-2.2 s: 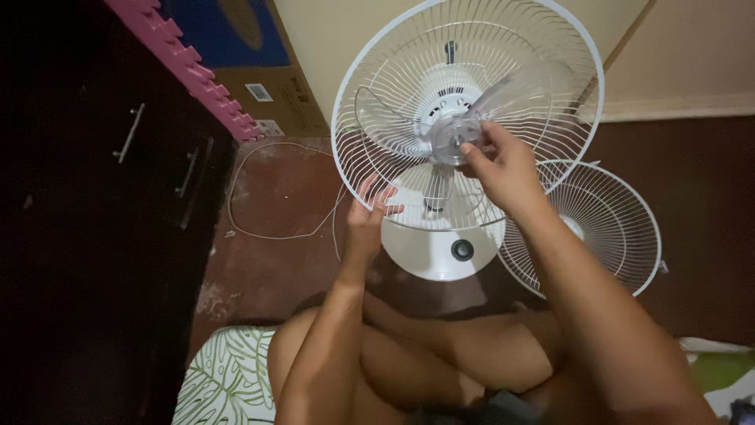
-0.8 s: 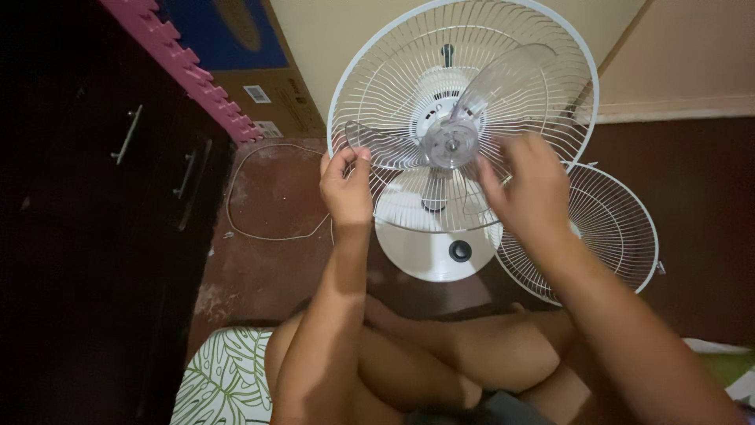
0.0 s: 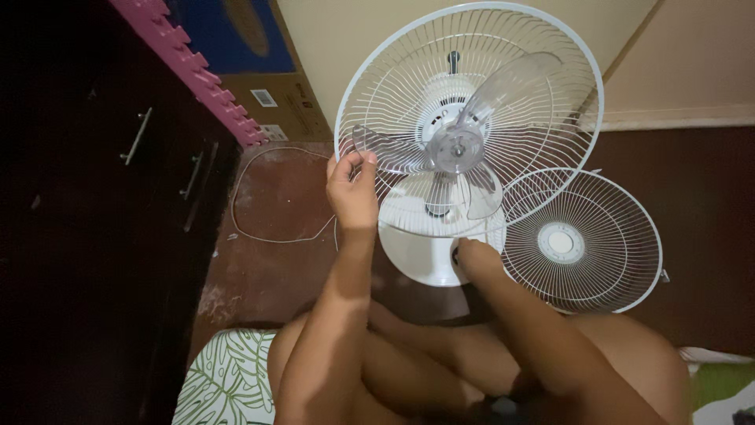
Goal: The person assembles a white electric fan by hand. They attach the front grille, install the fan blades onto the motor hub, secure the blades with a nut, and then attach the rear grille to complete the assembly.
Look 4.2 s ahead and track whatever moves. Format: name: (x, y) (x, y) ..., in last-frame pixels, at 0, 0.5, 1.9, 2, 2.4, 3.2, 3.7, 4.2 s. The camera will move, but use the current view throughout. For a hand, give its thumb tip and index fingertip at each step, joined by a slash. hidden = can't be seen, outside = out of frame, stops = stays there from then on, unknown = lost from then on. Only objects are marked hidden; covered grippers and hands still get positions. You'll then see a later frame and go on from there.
black blade nut: (457, 254) (420, 268) (457, 150) stops
right hand: (459, 256)/(467, 250) (427, 276)/(425, 264) (454, 173)/(464, 143) (453, 171)/(471, 144) (472, 170)/(464, 148) (467, 177)/(450, 158) (460, 177)/(466, 146) (459, 182)/(457, 145)

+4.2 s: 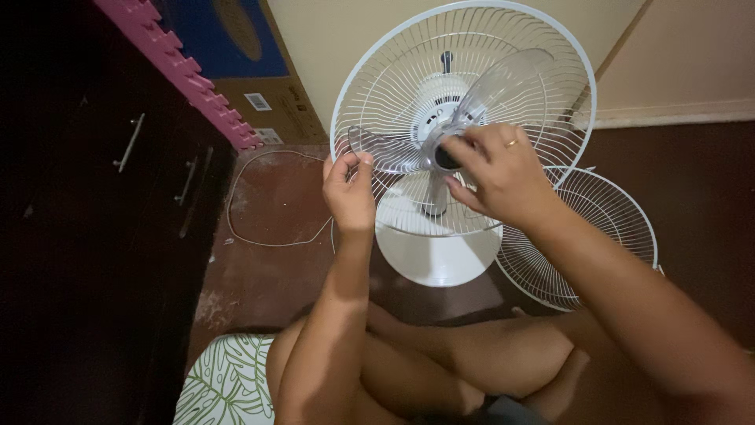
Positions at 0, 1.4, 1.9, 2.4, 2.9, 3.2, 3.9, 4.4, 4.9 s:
right hand: (453, 181)/(450, 144) (461, 182)/(450, 152) (463, 176)/(451, 152) (449, 174)/(472, 142) (460, 180)/(444, 158) (448, 178)/(468, 147) (450, 177)/(471, 146) (461, 177)/(442, 162) (454, 176)/(462, 147)

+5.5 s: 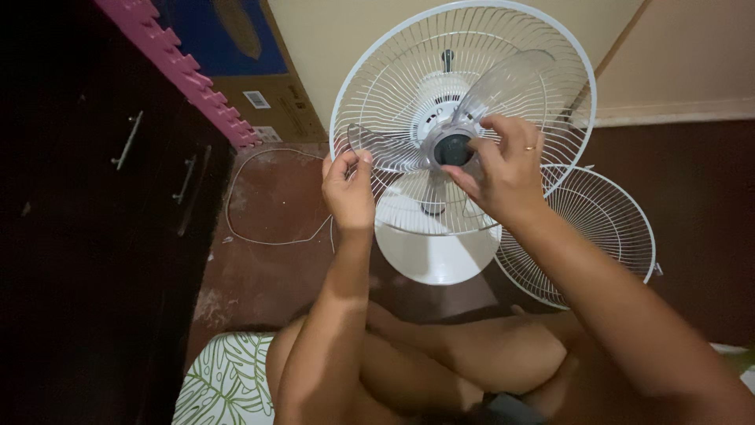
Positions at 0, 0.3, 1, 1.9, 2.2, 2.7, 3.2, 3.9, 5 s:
white front fan grille: (576, 237) (576, 237) (576, 237) (576, 237) (577, 240) (598, 228) (608, 250) (536, 237) (464, 132)
left hand: (368, 156)/(366, 156) (368, 156)/(366, 156) (368, 155)/(367, 155) (368, 156)/(365, 157) (367, 156)/(364, 157) (367, 155)/(364, 156) (368, 156)/(365, 157) (330, 188)/(337, 185) (317, 180)/(338, 158)
right hand: (449, 176)/(472, 149) (454, 174)/(465, 147) (460, 171)/(465, 142) (596, 318)/(590, 283) (591, 320)/(585, 295) (635, 284)/(635, 274) (672, 228)/(674, 232) (641, 174)/(620, 177) (569, 104)/(603, 37)

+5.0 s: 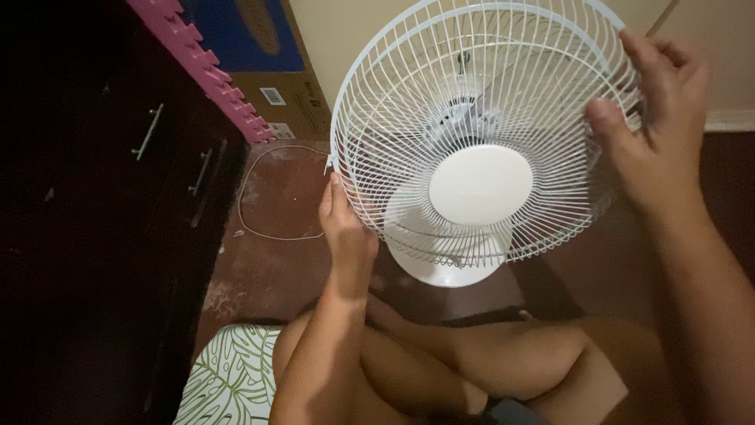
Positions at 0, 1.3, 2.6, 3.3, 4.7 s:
left hand: (334, 175)/(356, 154) (341, 183)/(350, 175) (354, 184)/(331, 166) (381, 178)/(344, 163) (404, 168)/(350, 129)
right hand: (592, 109)/(631, 41) (560, 114)/(596, 60) (552, 123)/(630, 66) (551, 126)/(611, 77) (584, 171)/(661, 152)

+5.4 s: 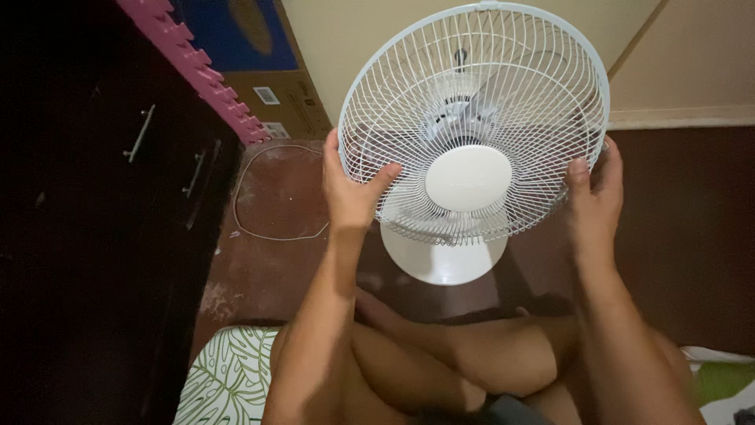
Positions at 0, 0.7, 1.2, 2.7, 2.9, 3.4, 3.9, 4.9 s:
left hand: (401, 167)/(344, 127) (397, 169)/(342, 132) (399, 168)/(341, 132) (420, 227)/(447, 238) (421, 231)/(437, 238) (386, 191)/(347, 168) (382, 173)/(338, 142) (357, 263)/(321, 224)
right hand: (576, 163)/(594, 137) (571, 143)/(625, 109) (436, 75)/outside (446, 78)/(479, 16) (447, 77)/(479, 17) (446, 74)/(473, 3) (620, 88)/(632, 56) (666, 258)/(649, 212)

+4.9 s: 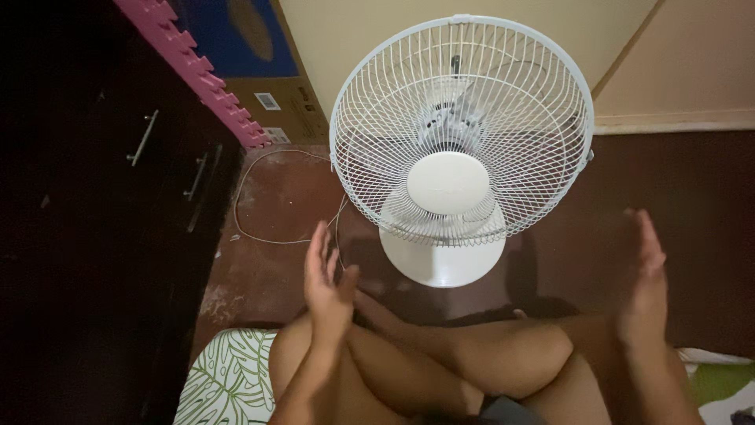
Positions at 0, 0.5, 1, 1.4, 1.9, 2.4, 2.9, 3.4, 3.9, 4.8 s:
left hand: (355, 266)/(320, 227) (330, 303)/(312, 275) (325, 254)/(304, 225) (319, 169)/(307, 153) (336, 153)/(348, 142) (341, 157)/(352, 148) (343, 158)/(351, 153) (342, 167)/(334, 135) (341, 173)/(337, 143) (336, 175)/(335, 145)
right hand: (658, 260)/(642, 215) (642, 301)/(623, 264) (661, 244)/(630, 213) (651, 153)/(612, 140) (603, 141)/(568, 130) (597, 141)/(574, 135) (609, 140)/(589, 133) (598, 142)/(571, 144) (594, 145)/(569, 147) (601, 71)/(610, 44)

